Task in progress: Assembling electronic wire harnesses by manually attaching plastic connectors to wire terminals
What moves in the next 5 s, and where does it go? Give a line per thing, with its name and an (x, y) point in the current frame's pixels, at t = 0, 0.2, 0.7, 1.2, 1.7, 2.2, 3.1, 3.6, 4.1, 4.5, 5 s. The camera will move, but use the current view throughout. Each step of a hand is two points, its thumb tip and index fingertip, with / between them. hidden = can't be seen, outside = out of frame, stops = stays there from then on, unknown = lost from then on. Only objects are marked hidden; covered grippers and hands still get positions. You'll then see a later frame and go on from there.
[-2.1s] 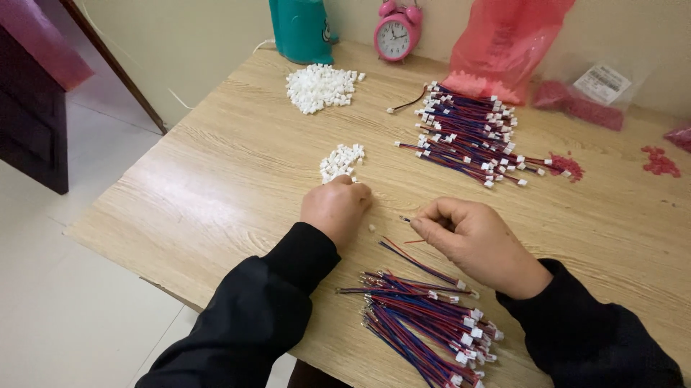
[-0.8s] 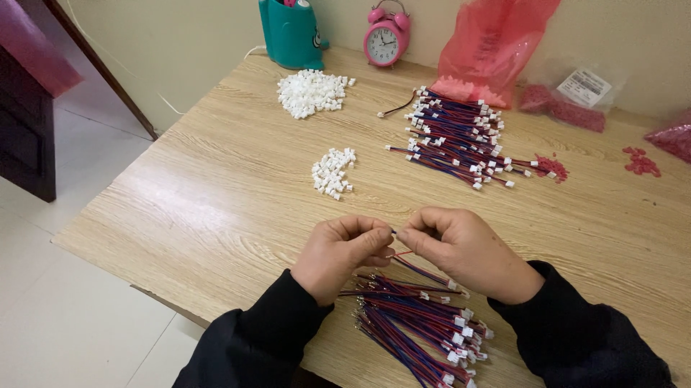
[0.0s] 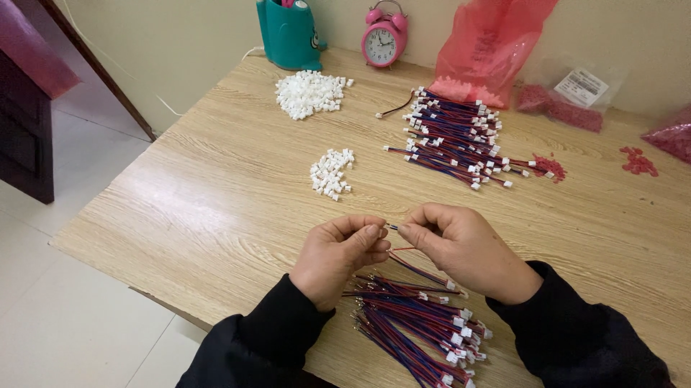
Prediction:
small white plastic connector: (385, 225) (385, 228) (381, 228) (383, 231) (385, 233) (386, 236) (386, 236) (391, 238) (383, 226) stops
left hand: (376, 228)/(382, 227) (381, 230)/(386, 229) (376, 226)/(382, 224) (374, 232)/(380, 225) (378, 235)/(383, 228) (379, 235)/(385, 229) (383, 237)/(384, 229) (388, 241)/(390, 234) (377, 226)/(381, 223) stops

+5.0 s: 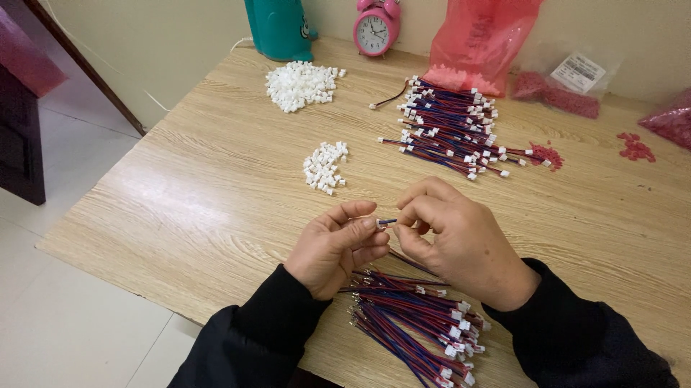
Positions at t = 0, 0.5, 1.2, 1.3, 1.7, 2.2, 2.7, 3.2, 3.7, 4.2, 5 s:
red, blue and black wire harness: (395, 224) (397, 224) (400, 229) (399, 229) (453, 197) (435, 199) stops
red, blue and black wire harness: (411, 263) (411, 263) (411, 263) (411, 263) (426, 262) (423, 261) (416, 245) (413, 256) (415, 227) (392, 234) (395, 219)
small white plastic connector: (378, 222) (379, 224) (384, 227) (384, 226) (414, 188) stops
left hand: (372, 224)/(373, 210) (373, 224)/(374, 211) (379, 229)/(378, 214) (377, 228)/(377, 214) (389, 244)/(398, 227) (391, 245)/(385, 241) (382, 235)/(375, 233) (420, 242)/(418, 243) (366, 224)/(371, 224) (382, 228)/(388, 226) (372, 217)/(379, 222)
right hand: (399, 227)/(407, 234) (400, 228)/(410, 233) (390, 232)/(406, 240) (389, 231)/(404, 240) (425, 195)/(432, 189) (437, 273)/(444, 268) (432, 246)/(426, 238) (427, 245)/(415, 229) (461, 222)/(449, 216) (397, 232)/(395, 237) (402, 213)/(396, 226)

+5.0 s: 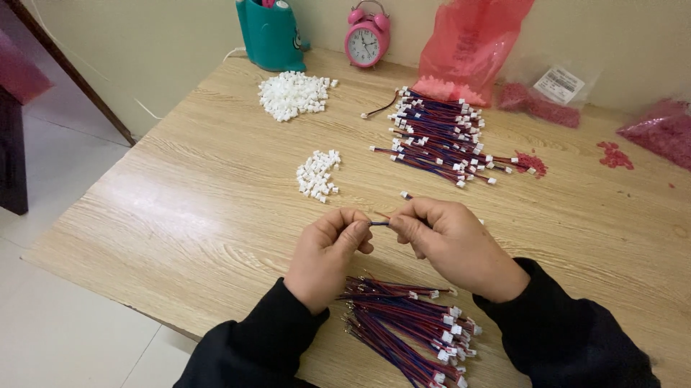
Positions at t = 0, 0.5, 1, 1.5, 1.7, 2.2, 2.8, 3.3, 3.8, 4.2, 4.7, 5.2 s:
red, blue and black wire harness: (387, 222) (381, 234) (389, 237) (391, 244) (390, 246) (391, 247) (394, 249) (393, 252) (392, 246) stops
left hand: (364, 222)/(371, 228) (364, 228)/(364, 233) (353, 234)/(354, 219) (362, 221)/(362, 218) (365, 221)/(372, 227) (363, 218)/(376, 225) (366, 221)/(377, 227) (373, 228)/(375, 232) (367, 229)/(375, 228) (369, 235)/(373, 225) stops
right hand: (393, 218)/(388, 231) (380, 231)/(385, 239) (390, 234)/(389, 240) (391, 240)/(390, 245) (390, 238)/(391, 244) (391, 240)/(390, 249) (391, 240)/(394, 250) (393, 243)/(395, 250) (392, 242)/(394, 248) (392, 247)/(395, 250) (392, 244)/(390, 248) (388, 241)/(385, 245)

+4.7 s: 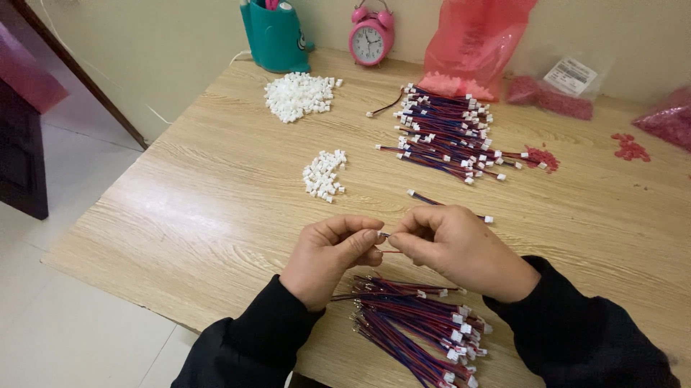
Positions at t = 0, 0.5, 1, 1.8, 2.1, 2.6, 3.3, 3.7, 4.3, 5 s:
red, blue and black wire harness: (394, 244) (393, 245) (390, 237) (385, 232) (385, 231) (396, 240) (390, 237) stops
left hand: (374, 234)/(379, 226) (375, 236)/(380, 228) (369, 230)/(376, 220) (364, 221)/(370, 221) (367, 222)/(374, 221) (379, 230)/(380, 233) (371, 228)/(377, 228) (373, 229)/(378, 230) (369, 230)/(377, 228) (375, 233)/(383, 230)
right hand: (398, 243)/(396, 247) (394, 240)/(391, 244) (392, 237)/(391, 241) (385, 231)/(387, 225) (389, 227)/(391, 229) (396, 240)/(392, 240) (395, 235)/(402, 245) (397, 238)/(402, 246) stops

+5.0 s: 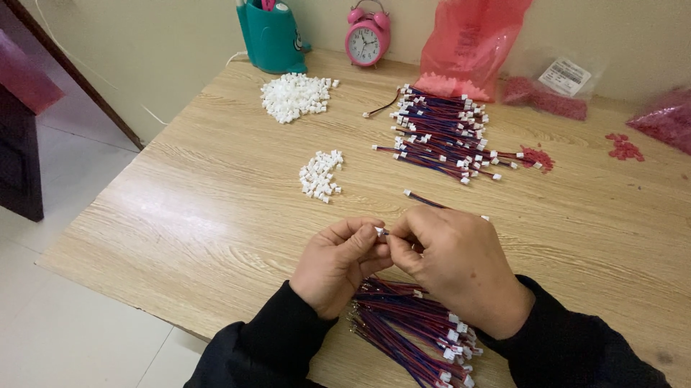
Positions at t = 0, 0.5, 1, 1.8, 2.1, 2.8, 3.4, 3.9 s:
red, blue and black wire harness: (389, 235) (390, 230) (384, 234) (384, 230) (385, 227) stops
small white plastic connector: (379, 231) (366, 223) (373, 226) (371, 219) (369, 217) (368, 215) (372, 220) (374, 225)
left hand: (372, 231)/(380, 228) (359, 223)/(367, 217) (365, 226)/(373, 220) (364, 220)/(372, 212) (360, 218)/(369, 211) (360, 215)/(366, 210) (366, 221)/(374, 215) (368, 225)/(375, 220)
right hand: (395, 240)/(403, 243) (396, 226)/(399, 217) (389, 236)/(387, 244) (385, 232)/(381, 225) (392, 230)/(384, 222) (392, 231)/(383, 226) (388, 228)/(393, 231) (394, 230)/(401, 234)

